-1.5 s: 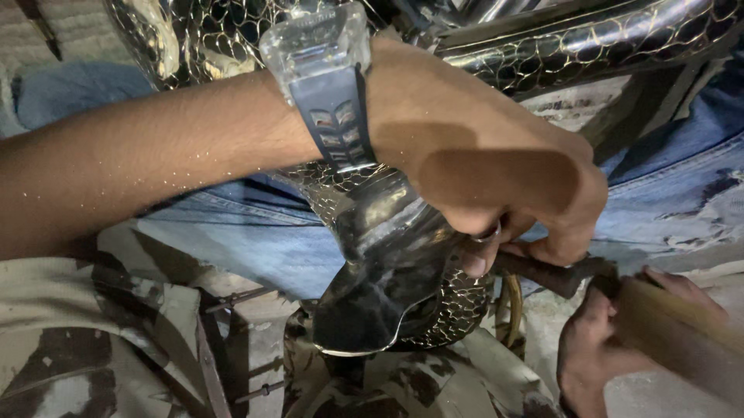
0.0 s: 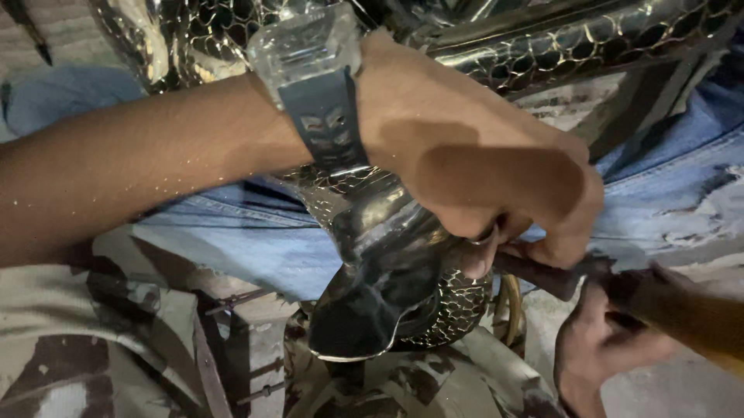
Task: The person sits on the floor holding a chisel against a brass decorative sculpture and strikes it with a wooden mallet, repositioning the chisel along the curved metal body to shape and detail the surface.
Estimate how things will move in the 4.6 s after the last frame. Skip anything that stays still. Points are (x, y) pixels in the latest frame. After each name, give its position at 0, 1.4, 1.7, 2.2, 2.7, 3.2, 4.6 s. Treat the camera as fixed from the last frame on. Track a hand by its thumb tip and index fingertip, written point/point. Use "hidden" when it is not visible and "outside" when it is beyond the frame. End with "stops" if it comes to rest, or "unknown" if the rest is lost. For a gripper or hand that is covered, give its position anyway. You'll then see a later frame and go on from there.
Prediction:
dark metal chisel: (542, 274) (549, 272) (548, 270) (550, 272) (546, 270) (546, 274) (588, 277)
yellow wooden mallet: (684, 318) (679, 295) (659, 302) (685, 306) (646, 309) (630, 295) (687, 301)
left hand: (483, 236)/(558, 251) (494, 246)/(556, 233) (505, 261)/(568, 250) (507, 240)/(555, 256) (510, 250)/(519, 247) (501, 257)/(526, 262) (538, 255)/(588, 250)
right hand: (595, 284)/(658, 277) (586, 278)/(649, 277) (588, 278)/(648, 280) (583, 286)/(637, 281) (580, 280)/(627, 277) (573, 297)/(614, 289) (575, 292)/(643, 283)

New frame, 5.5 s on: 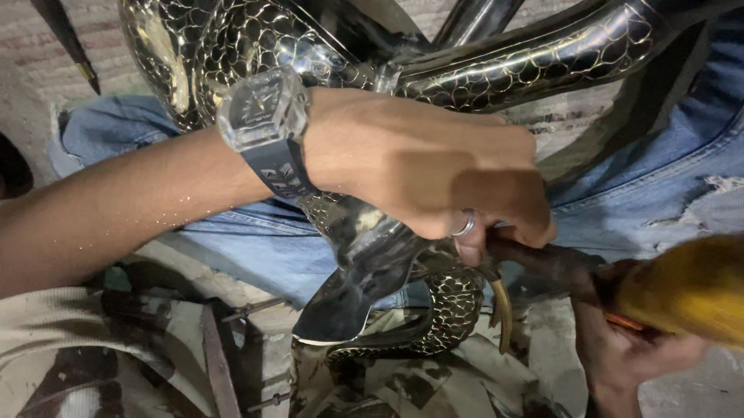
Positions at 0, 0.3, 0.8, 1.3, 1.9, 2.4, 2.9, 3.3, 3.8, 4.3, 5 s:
yellow wooden mallet: (686, 290) (682, 290) (672, 288) (608, 260) (617, 288) (685, 298) (619, 281) (689, 307) (682, 304) (686, 308) (604, 282)
left hand: (487, 212)/(541, 234) (499, 214)/(537, 224) (502, 219)/(541, 234) (481, 221)/(533, 238) (482, 231)/(531, 233) (478, 243)/(521, 236) (482, 231)/(542, 247) (496, 234)/(534, 244) (474, 227)/(514, 236) (480, 240)/(522, 243) (500, 248)/(511, 251)
right hand: (584, 281)/(631, 279) (588, 276)/(613, 280) (584, 281)/(626, 264) (568, 270)/(625, 259) (553, 270)/(602, 250) (570, 263)/(607, 256) (579, 258)/(600, 256) (574, 267)/(628, 258) (556, 268)/(613, 254) (574, 274)/(618, 267) (554, 281)/(606, 264)

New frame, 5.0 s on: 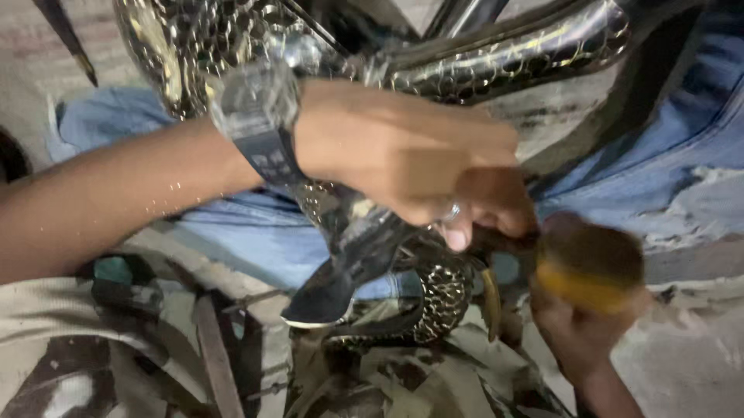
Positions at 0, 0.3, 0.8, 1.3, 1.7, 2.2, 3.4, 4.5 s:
dark metal chisel: (502, 240) (549, 231) (537, 244) (521, 246) (521, 243) (525, 243) (520, 247) (524, 250)
yellow wooden mallet: (588, 265) (695, 243) (675, 236) (642, 279) (569, 249) (616, 257) (650, 312) (561, 253)
left hand: (486, 226)/(496, 229) (526, 220)/(524, 221) (494, 228)/(561, 221) (496, 241)/(539, 237) (496, 245)/(556, 238) (507, 243)/(564, 240) (498, 234)/(517, 230) (508, 242)/(556, 236)
right hand: (541, 265)/(590, 248) (573, 256)/(643, 244) (552, 257)/(637, 227) (546, 267)/(601, 249) (543, 262)/(577, 253) (551, 269)/(590, 257) (536, 264)/(562, 261) (588, 304)/(568, 292)

